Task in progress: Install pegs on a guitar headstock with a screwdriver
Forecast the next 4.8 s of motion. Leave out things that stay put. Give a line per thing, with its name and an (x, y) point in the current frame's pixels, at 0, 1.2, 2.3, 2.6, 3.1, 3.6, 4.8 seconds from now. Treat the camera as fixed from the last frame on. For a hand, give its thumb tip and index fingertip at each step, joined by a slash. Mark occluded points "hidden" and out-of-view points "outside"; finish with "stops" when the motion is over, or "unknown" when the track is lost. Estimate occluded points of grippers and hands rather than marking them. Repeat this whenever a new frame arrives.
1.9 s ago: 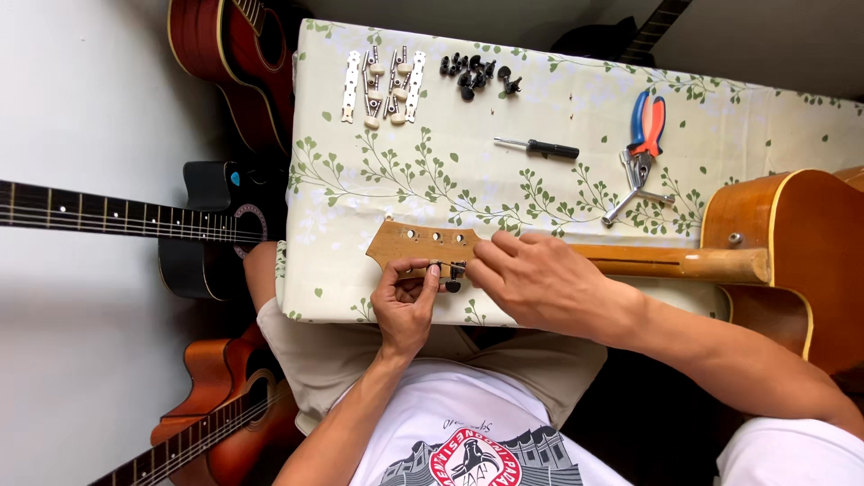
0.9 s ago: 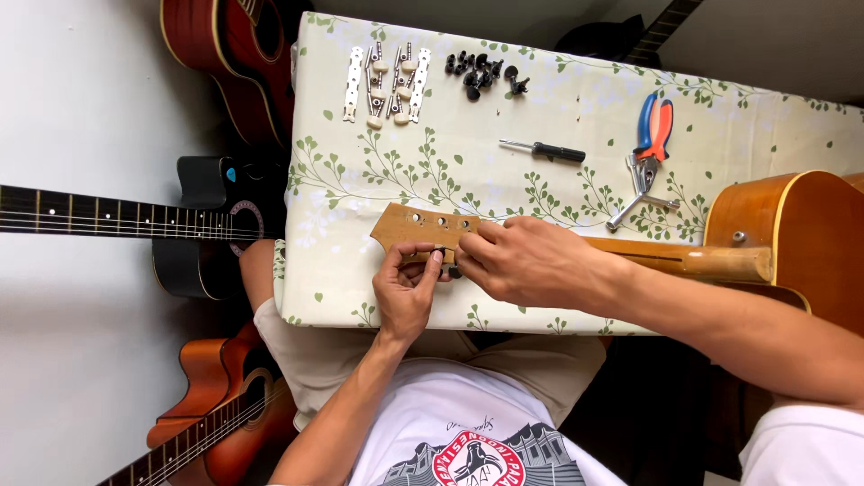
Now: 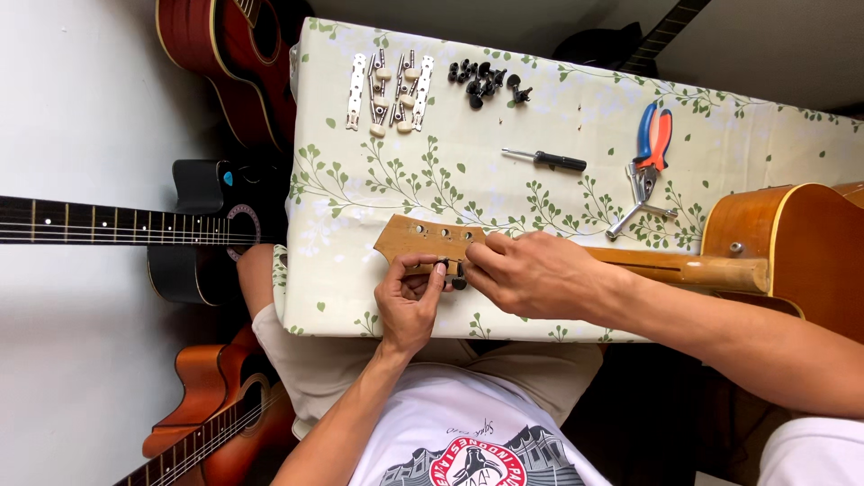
right hand: (486, 270)/(486, 271) (505, 255)/(494, 259) (507, 258)/(500, 259) (510, 252)/(507, 254) (504, 259)/(498, 256) (518, 268)/(492, 260) (518, 270)/(493, 258)

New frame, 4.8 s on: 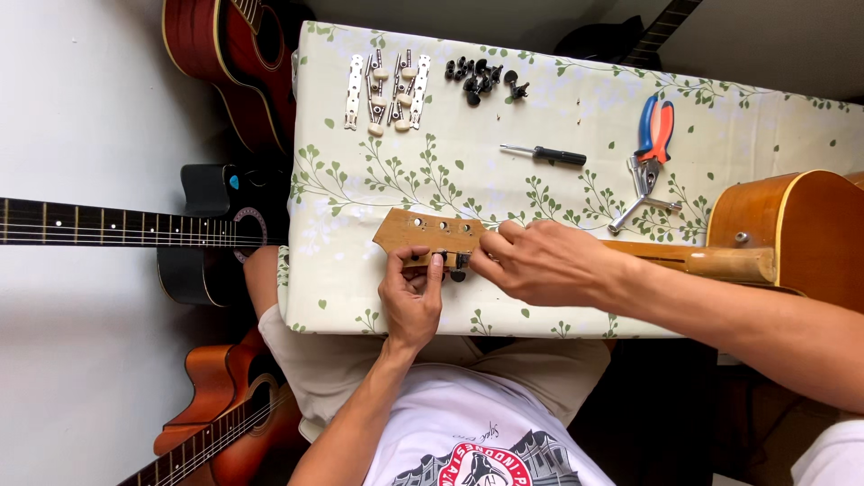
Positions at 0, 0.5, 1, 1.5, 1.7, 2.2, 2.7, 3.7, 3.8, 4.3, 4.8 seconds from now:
red-handled screwdriver: hidden hidden (459, 249) (468, 250) (467, 252) (596, 231) (590, 229) (492, 63) (514, 82) (463, 163) (409, 249)
black tuning peg: (473, 96) (473, 96) (473, 96) (473, 96) (473, 96) (473, 96) (473, 96) (476, 99) (480, 106) (448, 212) (413, 244)
honey-brown acoustic guitar: (718, 263) (710, 252) (704, 252) (709, 263) (722, 272) (738, 278) (751, 277) (748, 283) (746, 283) (737, 278) (737, 279)
left hand: (435, 259)/(427, 252) (434, 258)/(431, 255) (434, 257)/(432, 257) (435, 257)/(433, 258) (438, 257)/(433, 257) (425, 260)/(399, 231) (423, 252)/(416, 245) (418, 264)/(415, 251) (414, 262)/(415, 249) (403, 261)/(408, 239) (406, 258)/(412, 239)
right hand: (515, 264)/(490, 253) (524, 270)/(485, 248) (494, 265)/(482, 259) (485, 250)/(492, 254) (482, 249)/(490, 251) (609, 228)/(585, 220) (588, 249)/(576, 228) (488, 92)/(490, 87) (489, 107)/(495, 98) (451, 222)/(452, 203) (428, 249)/(424, 249)

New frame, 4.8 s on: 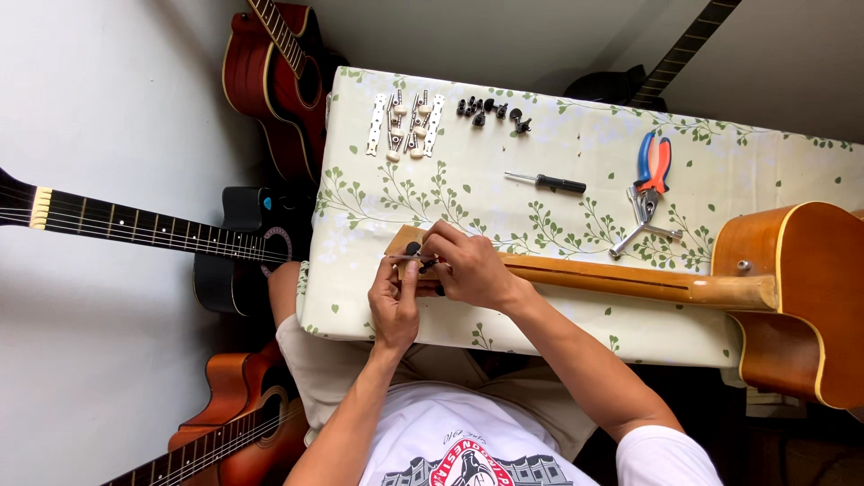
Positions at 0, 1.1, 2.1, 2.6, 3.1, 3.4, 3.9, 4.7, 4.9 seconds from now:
red-handled screwdriver: (416, 259) (431, 286) (503, 220) (500, 250) (504, 257) (522, 156) (480, 112) (439, 235) (442, 249)
black tuning peg: (420, 255) (420, 281) (465, 217) (474, 230) (476, 233) (470, 235) stops
black tuning peg: (479, 119) (479, 119) (479, 119) (479, 119) (479, 119) (479, 119) (481, 124) (412, 270) (425, 279)
right hand: (433, 260)/(429, 259) (437, 276)/(414, 270) (476, 230)/(464, 203) (471, 246)/(479, 242) (480, 247)/(482, 248) (504, 162)/(504, 154) (481, 127)/(480, 119) (427, 267)/(419, 262) (432, 271)/(423, 275)

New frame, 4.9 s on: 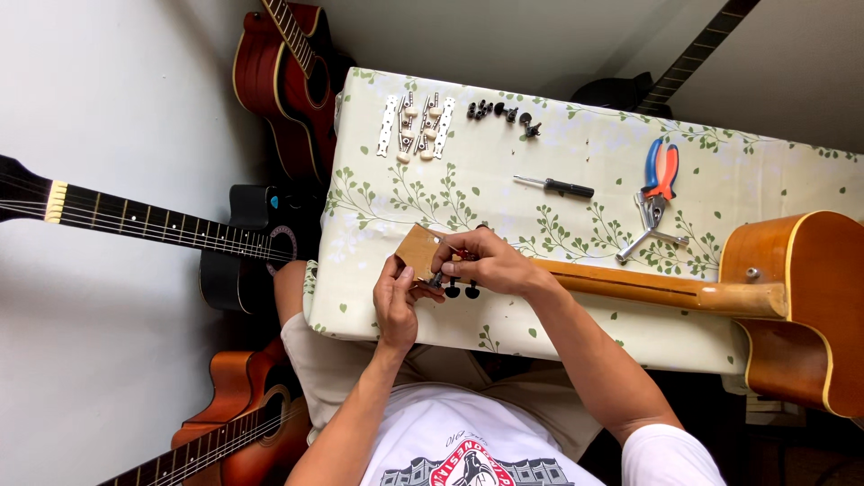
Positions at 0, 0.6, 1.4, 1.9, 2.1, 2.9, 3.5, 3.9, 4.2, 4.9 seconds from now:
red-handled screwdriver: (452, 248) (457, 251) (447, 254) (437, 274) (466, 266) (467, 215) (447, 223) (437, 220) (438, 222) (524, 97)
black tuning peg: (436, 278) (439, 268) (437, 275) (440, 281) (454, 269) (453, 226) (442, 233) stops
left hand: (409, 269)/(419, 249) (425, 271)/(423, 253) (430, 272)/(424, 248) (427, 270)/(422, 251) stops
right hand: (442, 271)/(434, 274) (445, 272)/(440, 263) (434, 267)/(438, 267) (442, 292)/(441, 281) (458, 276)/(453, 263) (444, 235)/(457, 224) (435, 243)/(452, 233) (432, 247)/(445, 234) (431, 246)/(444, 235) (522, 113)/(522, 97)

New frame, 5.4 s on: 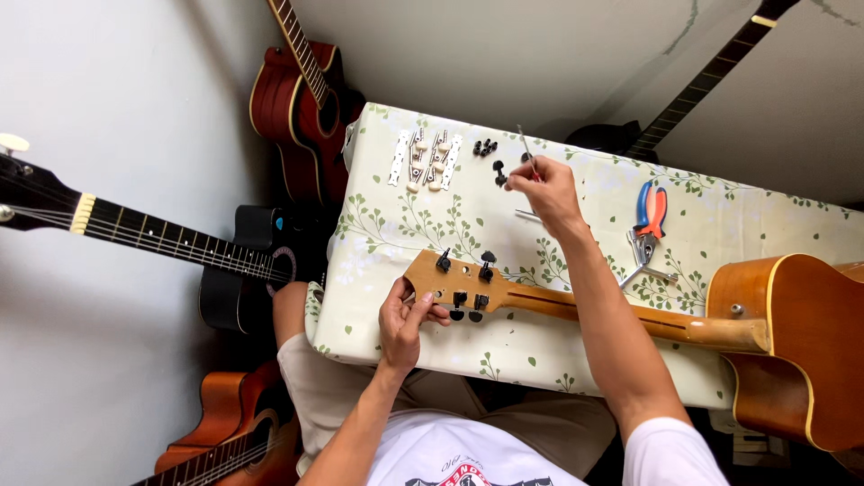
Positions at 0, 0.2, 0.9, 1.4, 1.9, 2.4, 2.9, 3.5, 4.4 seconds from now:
red-handled screwdriver: (531, 158) (539, 187) (506, 244) (488, 257) (482, 268) (575, 152) (550, 142) (520, 168) (456, 302)
black tuning peg: (501, 174) (504, 205) (478, 251) (468, 254) (463, 262) stops
black tuning peg: (532, 162) (532, 162) (532, 162) (532, 162) (532, 162) (532, 162) (528, 165) (499, 189) (436, 301)
right hand: (510, 179)/(510, 177) (513, 211)/(511, 205) (484, 257)/(479, 247) (470, 265)/(473, 260) (469, 274)/(473, 267) (553, 166)/(551, 171) (533, 165)/(536, 164) (502, 198)/(501, 194) (454, 293)/(443, 299)

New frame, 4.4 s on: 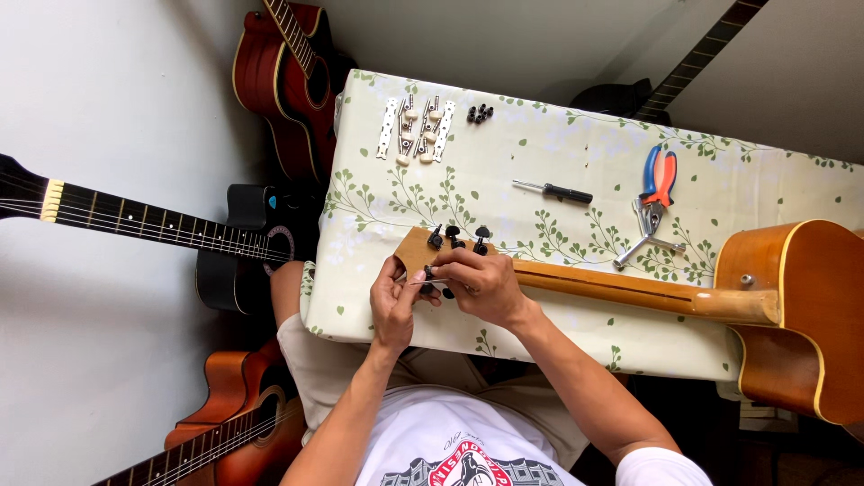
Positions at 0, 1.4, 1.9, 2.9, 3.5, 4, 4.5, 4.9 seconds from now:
red-handled screwdriver: (450, 281) (488, 242) (504, 233) (479, 246) hidden hidden hidden hidden
honey-brown acoustic guitar: (721, 304) (727, 299) (738, 301) (742, 301) (727, 304) (735, 304) stops
left hand: (420, 270)/(422, 254) (432, 271)/(424, 257) (433, 269)/(427, 263) (436, 268)/(428, 263) (409, 275)/(405, 267) (425, 276)/(417, 264) stops
right hand: (448, 272)/(435, 278) (490, 248)/(474, 230) (499, 234)/(523, 199) (471, 252)/(472, 230) (444, 266)/(436, 260) (453, 258)/(452, 267) (458, 270)/(458, 274) (458, 260)/(455, 262)

